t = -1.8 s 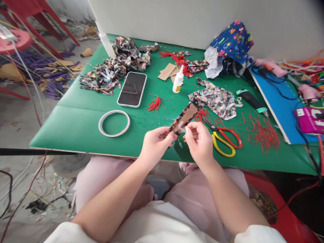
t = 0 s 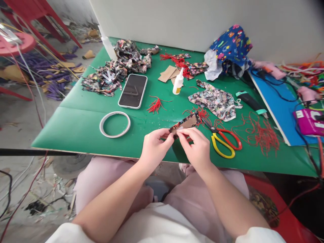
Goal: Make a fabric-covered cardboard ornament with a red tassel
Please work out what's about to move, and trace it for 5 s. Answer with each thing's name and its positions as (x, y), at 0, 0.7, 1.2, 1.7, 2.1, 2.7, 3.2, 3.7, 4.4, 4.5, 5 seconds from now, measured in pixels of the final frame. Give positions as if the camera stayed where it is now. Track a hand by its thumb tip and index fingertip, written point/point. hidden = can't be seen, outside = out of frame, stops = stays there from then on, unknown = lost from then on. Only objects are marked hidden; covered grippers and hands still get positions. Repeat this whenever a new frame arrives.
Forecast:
fabric-covered cardboard strip: (184, 124) (177, 129) (173, 127) stops
small white tape backing strip: (181, 132) (187, 101) stops
left hand: (173, 134)/(175, 137) (167, 127)/(166, 134) (167, 96)/(167, 101) (175, 106)/(177, 107) (174, 107)/(174, 111) (169, 113)/(167, 118) (170, 111)/(171, 113) (170, 112)/(170, 115) (172, 110)/(173, 112) (171, 110)/(173, 113) (170, 110)/(171, 114)
right hand: (181, 135)/(177, 134) (200, 102)/(194, 96) (186, 109)/(181, 103) (186, 118)/(179, 101) (184, 119)/(175, 105) (175, 122)/(171, 112) (179, 120)/(173, 109) stops

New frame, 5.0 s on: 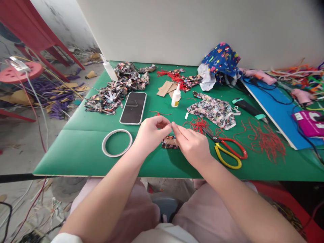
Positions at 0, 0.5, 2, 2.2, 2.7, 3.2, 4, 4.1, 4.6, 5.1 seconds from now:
left hand: (171, 126)/(172, 128) (172, 125)/(173, 127) (171, 125)/(173, 127) (174, 124)/(174, 127) (177, 127)/(176, 129) (173, 124)/(175, 125) (172, 128)/(174, 130) (173, 127)/(174, 129) (173, 127)/(174, 129) (165, 118)/(165, 130)
right hand: (179, 135)/(172, 123) (181, 135)/(172, 122) (178, 136)/(174, 123) (179, 137)/(175, 122) (183, 137)/(179, 120) (183, 136)/(180, 119) (182, 136)/(175, 122) (182, 136)/(175, 122) (181, 136)/(174, 121) (194, 126)/(177, 130)

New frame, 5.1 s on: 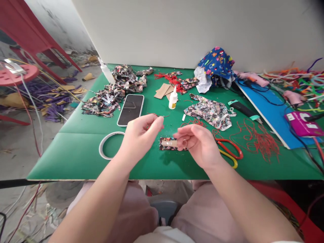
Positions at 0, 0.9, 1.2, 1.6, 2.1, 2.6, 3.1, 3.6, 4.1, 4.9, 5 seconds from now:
red thread tassel: hidden (153, 122) (153, 122) (154, 121) (164, 138) (166, 139) (166, 138) (163, 135) (164, 139) (167, 137) (167, 137)
left hand: (162, 120)/(162, 132) (145, 116)/(139, 112) (156, 125)/(151, 120) (154, 123)/(154, 124) (160, 138)/(162, 138) (160, 137)/(163, 136) (175, 146)/(177, 123) (169, 135)/(173, 134) (175, 141)/(174, 140) (171, 139)/(174, 140) (170, 139)/(173, 139)
right hand: (190, 127)/(174, 132) (194, 126)/(198, 138) (188, 124)/(184, 129) (181, 126)/(178, 132) (172, 137)/(168, 126) (172, 139)/(169, 133) (172, 140)/(168, 136) (175, 138)/(169, 135) (176, 135)/(173, 136) stops

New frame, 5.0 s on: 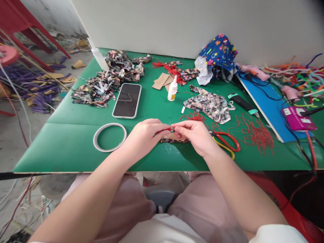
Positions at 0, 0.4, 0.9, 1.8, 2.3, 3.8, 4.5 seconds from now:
red thread tassel: (167, 129) (164, 130) (162, 131) (155, 132) (160, 135) (159, 138) (156, 132)
left hand: (169, 130)/(172, 131) (167, 131)/(169, 130) (165, 132)/(167, 131) (158, 133)/(160, 133) (162, 132)/(165, 132) (166, 133)/(166, 136) (160, 133)/(157, 130)
right hand: (174, 128)/(172, 127) (171, 132)/(169, 130) (171, 131)/(171, 134) (172, 129)/(171, 129) (165, 136)/(164, 137) (171, 131)/(170, 135) (176, 128)/(173, 121)

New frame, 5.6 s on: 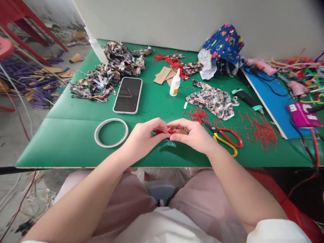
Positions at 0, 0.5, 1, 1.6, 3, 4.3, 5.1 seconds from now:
red thread tassel: (164, 132) (163, 131) (158, 126) (155, 122) (162, 128) (164, 134) (165, 135)
left hand: (169, 134)/(166, 134) (169, 132)/(172, 131) (160, 125)/(161, 125) (157, 123)/(157, 121) (168, 129)/(170, 127) (163, 134)/(169, 133) (165, 136)/(170, 135)
right hand: (170, 139)/(165, 128) (170, 134)/(167, 133) (170, 135)/(173, 138) (165, 152)/(170, 145) (175, 127)/(172, 128) (170, 134)/(168, 136) (170, 135)/(168, 140)

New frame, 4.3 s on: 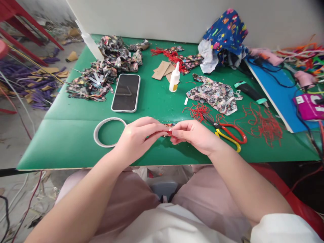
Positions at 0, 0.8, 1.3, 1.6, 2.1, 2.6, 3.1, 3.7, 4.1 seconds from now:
red thread tassel: (164, 132) (165, 132) (163, 131) (163, 130) (161, 133) (163, 133) (162, 131) (158, 127) (156, 130)
left hand: (163, 132)/(170, 131) (165, 134)/(171, 133) (164, 131)/(169, 130) (163, 130)/(167, 129) (165, 132)/(169, 132) (165, 133)/(170, 133) (163, 130)/(168, 130) (159, 128)/(161, 127) (157, 129)/(158, 130)
right hand: (171, 132)/(169, 134) (170, 133)/(169, 138) (170, 132)/(170, 136) (172, 131)/(170, 135) (171, 132)/(164, 123) (171, 129)/(164, 134) (171, 130)/(171, 132) (170, 125)/(171, 129) (171, 128)/(171, 132)

